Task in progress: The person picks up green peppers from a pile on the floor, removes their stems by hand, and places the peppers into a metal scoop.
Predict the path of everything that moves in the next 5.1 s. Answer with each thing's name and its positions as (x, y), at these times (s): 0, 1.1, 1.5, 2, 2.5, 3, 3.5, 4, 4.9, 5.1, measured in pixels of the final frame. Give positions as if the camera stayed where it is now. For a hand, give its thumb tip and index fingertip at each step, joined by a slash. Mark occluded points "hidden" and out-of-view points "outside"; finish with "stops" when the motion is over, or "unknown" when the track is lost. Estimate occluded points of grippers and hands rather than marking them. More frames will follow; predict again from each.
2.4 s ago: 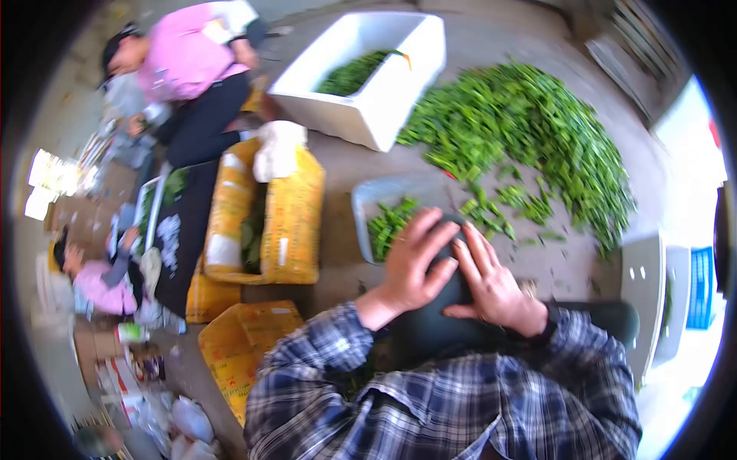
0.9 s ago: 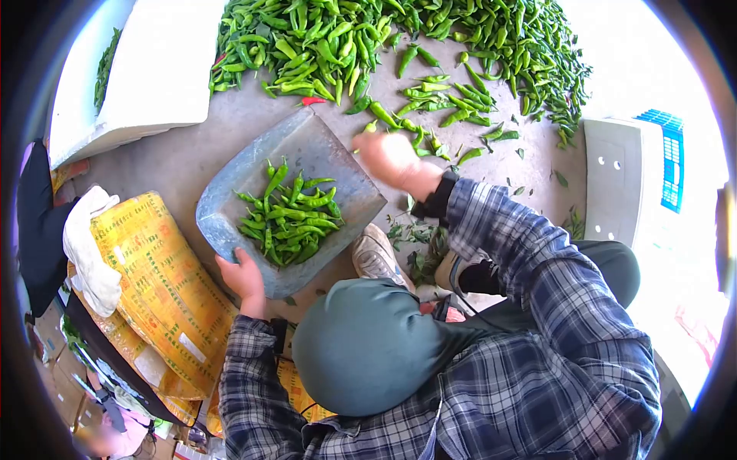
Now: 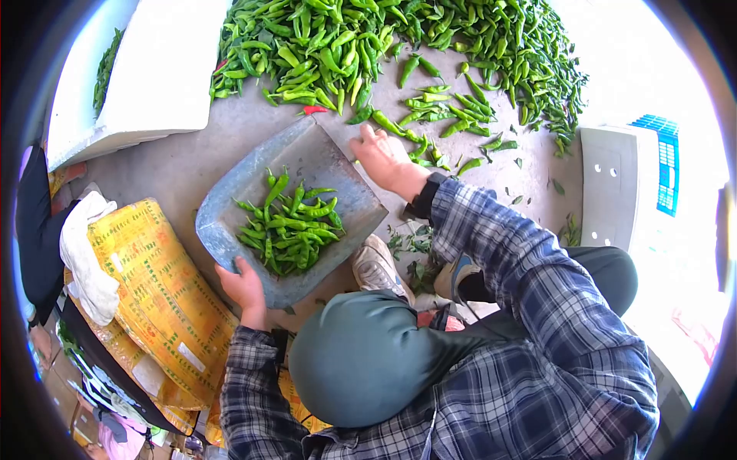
dark green pepper: (408, 70) (408, 70) (415, 59) (390, 85) (387, 123) (412, 81) (417, 60) (486, 111) hidden hidden
dark green pepper: (430, 67) (430, 67) (430, 67) (430, 67) (430, 67) (423, 62) (428, 61) (518, 134) hidden hidden
right hand: (363, 155)/(359, 150) (387, 108)/(391, 100) (407, 68)/(411, 69) (394, 94)/(398, 84) (401, 128)/(396, 119) (418, 90)/(421, 78) (420, 74)/(424, 77) (497, 135)/(482, 131) (455, 163)/(458, 156) (441, 167)/(446, 164)

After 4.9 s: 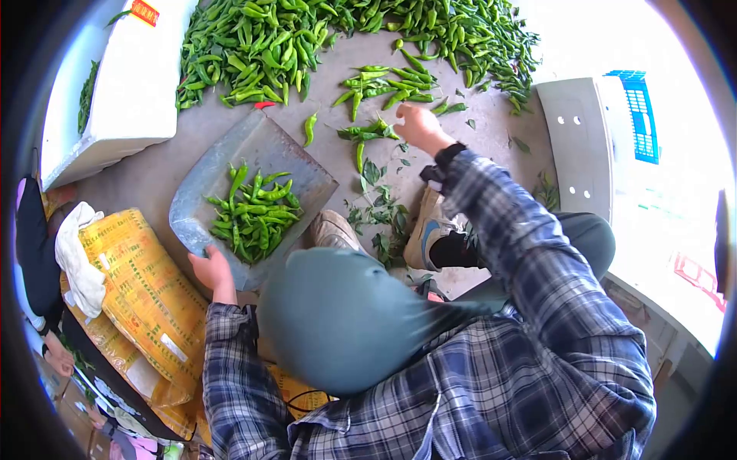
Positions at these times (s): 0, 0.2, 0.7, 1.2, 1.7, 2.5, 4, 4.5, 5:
light green pepper: (310, 129) (310, 129) (310, 129) (310, 129) (310, 129) (308, 134) (331, 78) stops
small bunch of green peppers: (364, 135) (364, 135) (364, 135) (361, 132) (324, 159) hidden hidden hidden hidden
right hand: (397, 124)/(399, 117) (386, 133)/(391, 129) (396, 127)/(397, 129) (375, 132)/(370, 121) (323, 174)/(321, 160) (314, 124)/(306, 121) (360, 102)/(359, 99) (374, 102)/(370, 95) (310, 163)/(306, 155)

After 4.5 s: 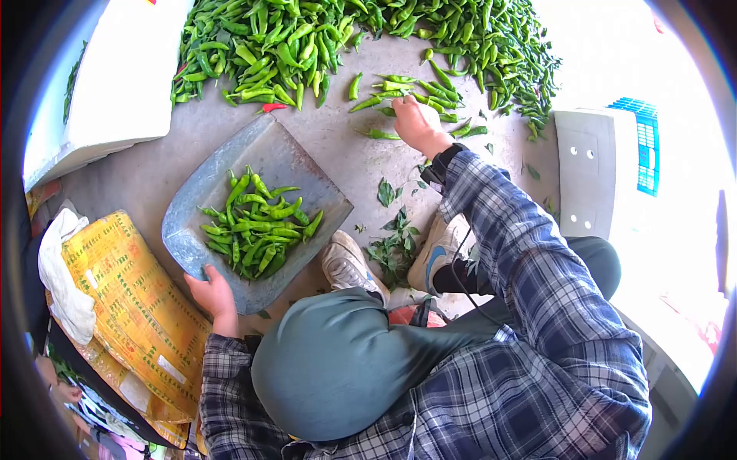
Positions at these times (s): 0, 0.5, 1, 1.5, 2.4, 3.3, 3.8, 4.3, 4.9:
right hand: (399, 119)/(396, 110) (329, 187)/(324, 176) (395, 101)/(399, 98) (411, 166)/(412, 168) (376, 114)/(372, 109) (298, 181)/(290, 158) (368, 103)/(363, 92) (388, 195)/(393, 194) (452, 133)/(458, 132)

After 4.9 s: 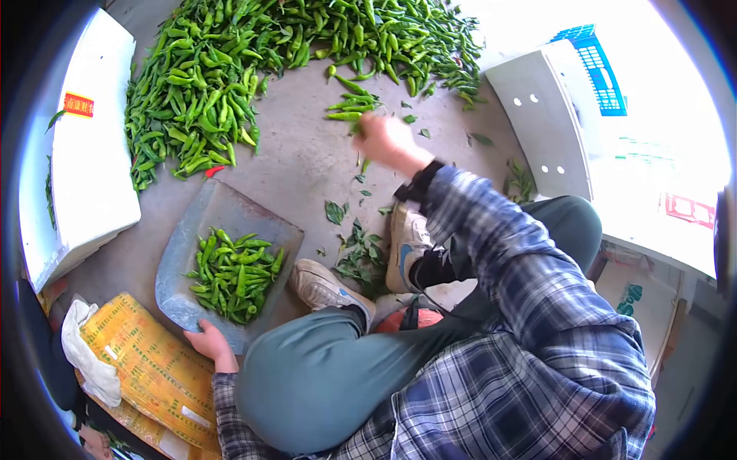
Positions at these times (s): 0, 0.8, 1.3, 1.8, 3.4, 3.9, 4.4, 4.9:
curved green pepper: (369, 158) (369, 158) (369, 158) (301, 188) hidden hidden hidden hidden
right hand: (361, 137)/(369, 133) (402, 120)/(410, 118) (390, 130)/(391, 113) (315, 193)/(312, 181) (359, 92)/(357, 87) (252, 213)/(244, 208) (170, 159)/(163, 151) (281, 145)/(259, 128)

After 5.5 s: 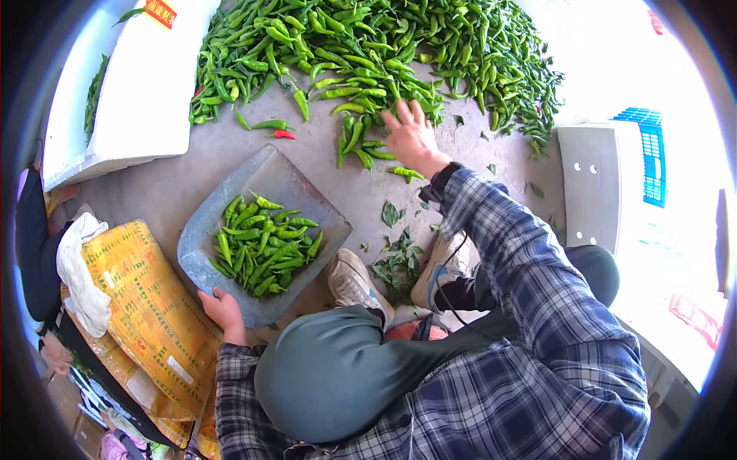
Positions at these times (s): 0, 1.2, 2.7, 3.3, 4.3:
left hand: (214, 288)/(203, 285) (214, 288)/(202, 284) (317, 303)/(322, 292) (285, 349)/(285, 351) (212, 279)/(202, 285)
right hand: (393, 139)/(386, 114) (416, 111)/(415, 100) (341, 283)/(345, 276) (405, 123)/(405, 120) (336, 94)/(338, 89)

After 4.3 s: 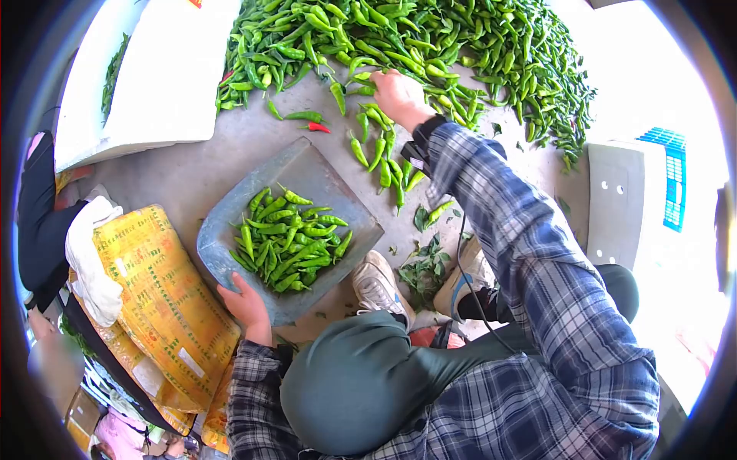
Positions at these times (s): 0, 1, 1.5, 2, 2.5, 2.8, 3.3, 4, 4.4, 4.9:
handful of green peppers: (371, 80) (403, 115) (463, 178) hidden hidden hidden hidden hidden hidden hidden
slim green pepper: hidden hidden hidden hidden hidden (419, 180) (415, 176) (403, 164) (422, 150) (417, 158)
right hand: (377, 91)/(380, 86) (390, 95)/(381, 103) (466, 156)/(453, 154) (694, 204)/(704, 203) (433, 182)/(426, 176) (438, 173)/(432, 167) (425, 187)/(422, 176) (407, 175)/(406, 158) (427, 160)/(434, 145) (421, 167)/(429, 150)

